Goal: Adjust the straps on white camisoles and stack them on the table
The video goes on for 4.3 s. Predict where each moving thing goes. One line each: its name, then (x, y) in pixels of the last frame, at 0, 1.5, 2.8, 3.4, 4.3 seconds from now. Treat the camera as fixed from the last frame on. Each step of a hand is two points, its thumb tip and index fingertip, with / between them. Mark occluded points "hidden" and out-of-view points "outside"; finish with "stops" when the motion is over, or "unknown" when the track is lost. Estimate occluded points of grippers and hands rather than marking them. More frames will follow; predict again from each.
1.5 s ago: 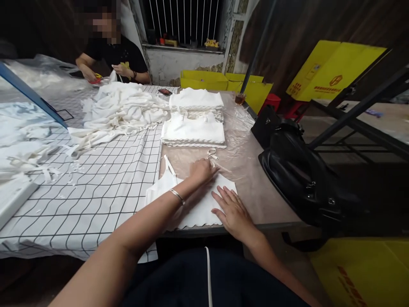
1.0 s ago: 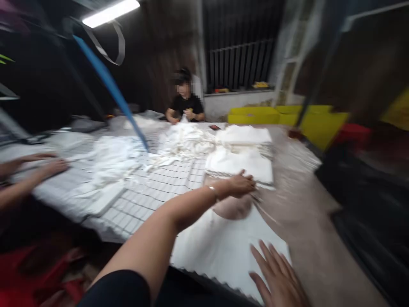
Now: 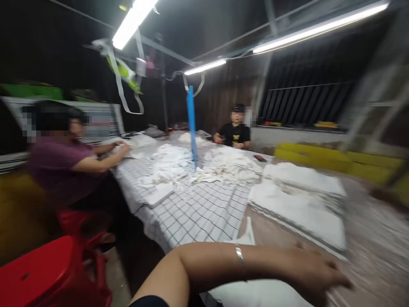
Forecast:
white scalloped camisole: (262, 294) outside outside outside outside
left hand: (321, 297)/(347, 296) (299, 269)/(306, 253) outside outside (219, 263)/(211, 261)
right hand: (278, 268)/(275, 248) outside outside/(319, 305) (309, 306)/(315, 302) outside

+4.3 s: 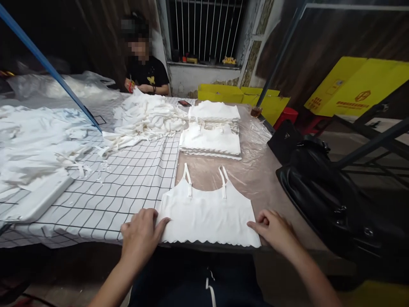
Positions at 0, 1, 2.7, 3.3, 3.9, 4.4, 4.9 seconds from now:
white scalloped camisole: (208, 217) (213, 128) (211, 140) stops
white scalloped camisole: hidden hidden hidden (209, 193) (212, 197) (205, 191) (211, 185)
left hand: (163, 214)/(156, 218) (186, 128)/(183, 123) unknown
right hand: (250, 218)/(261, 221) (238, 130)/(246, 131) (204, 181)/(205, 175) (222, 175)/(228, 170) (210, 171)/(210, 167) (212, 167)/(213, 167) (217, 161)/(219, 160)

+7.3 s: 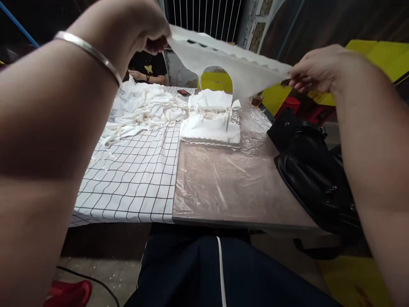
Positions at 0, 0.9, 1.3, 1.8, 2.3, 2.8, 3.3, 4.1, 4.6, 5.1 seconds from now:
white scalloped camisole: (227, 65) (217, 198) (215, 201) (212, 204) (218, 202) (205, 208) (209, 204) (211, 204) (210, 206) (210, 208)
right hand: (283, 83)/(288, 81) (266, 215)/(265, 213) (216, 170)/(221, 176) (191, 157)/(192, 158) (202, 115)/(204, 112) (218, 188)/(218, 178) (203, 193)/(195, 198) (212, 169)/(215, 167) (196, 188)/(200, 183) (193, 191)/(199, 186)

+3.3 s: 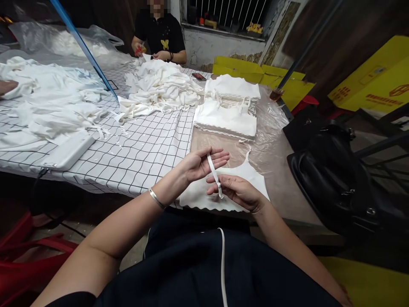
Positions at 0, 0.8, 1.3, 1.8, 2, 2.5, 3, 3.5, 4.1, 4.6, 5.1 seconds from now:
left hand: (212, 149)/(222, 149) (212, 180)/(206, 175) (209, 179)/(205, 180) (207, 179)/(203, 180) (207, 177)/(203, 180) (209, 218)/(212, 192) (208, 215)/(211, 190) (208, 215)/(211, 190) (207, 208)/(208, 188) (242, 152)/(247, 152) (250, 152)/(248, 155)
right hand: (219, 177)/(209, 182) (228, 156)/(230, 155) (209, 173)/(213, 168) (206, 176)/(211, 172) (204, 175)/(210, 172) (202, 139)/(200, 138) (197, 141)/(198, 144) (201, 133)/(202, 136) (226, 156)/(225, 151) (221, 196)/(224, 178) (246, 158)/(250, 154)

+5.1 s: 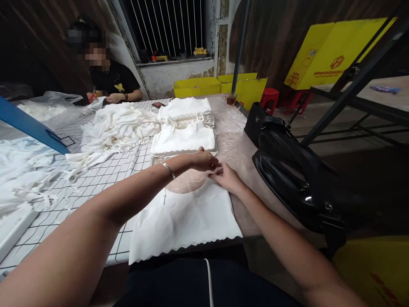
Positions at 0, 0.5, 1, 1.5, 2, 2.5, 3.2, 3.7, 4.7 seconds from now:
white scalloped camisole: (189, 220) (187, 218) (172, 217) (190, 223) (194, 222) (193, 217) (189, 219) (188, 225) (187, 226)
left hand: (212, 168)/(212, 171) (177, 147)/(174, 148) (212, 214)/(213, 216) (214, 177)/(218, 178) (212, 190)/(220, 183) (219, 170)/(219, 173) (200, 202)/(194, 200) (202, 205)/(200, 201) (203, 201)/(201, 206)
right hand: (209, 175)/(213, 169) (212, 177)/(214, 181) (211, 192)/(208, 207) (217, 198)/(217, 203) (249, 213)/(245, 219) (246, 206)/(238, 200) (216, 183)/(219, 182) (197, 194)/(205, 185) (194, 198)/(204, 189)

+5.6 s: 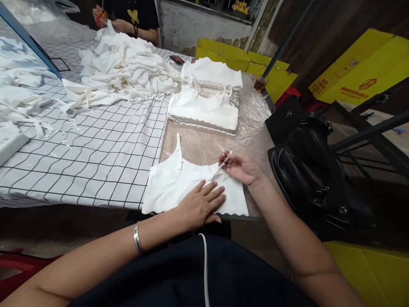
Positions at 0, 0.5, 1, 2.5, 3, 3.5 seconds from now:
white scalloped camisole: (194, 188) (195, 186) (201, 190) (206, 113) stops
left hand: (221, 216)/(226, 195) (210, 210)/(211, 190) (159, 185)/(149, 193) (193, 111)/(194, 106) (180, 108)/(178, 105) (174, 105)/(171, 105)
right hand: (226, 155)/(226, 153) (225, 141)/(233, 146) (239, 193)/(250, 199) (214, 122)/(216, 114) (228, 124)/(227, 125) (232, 119)/(234, 121)

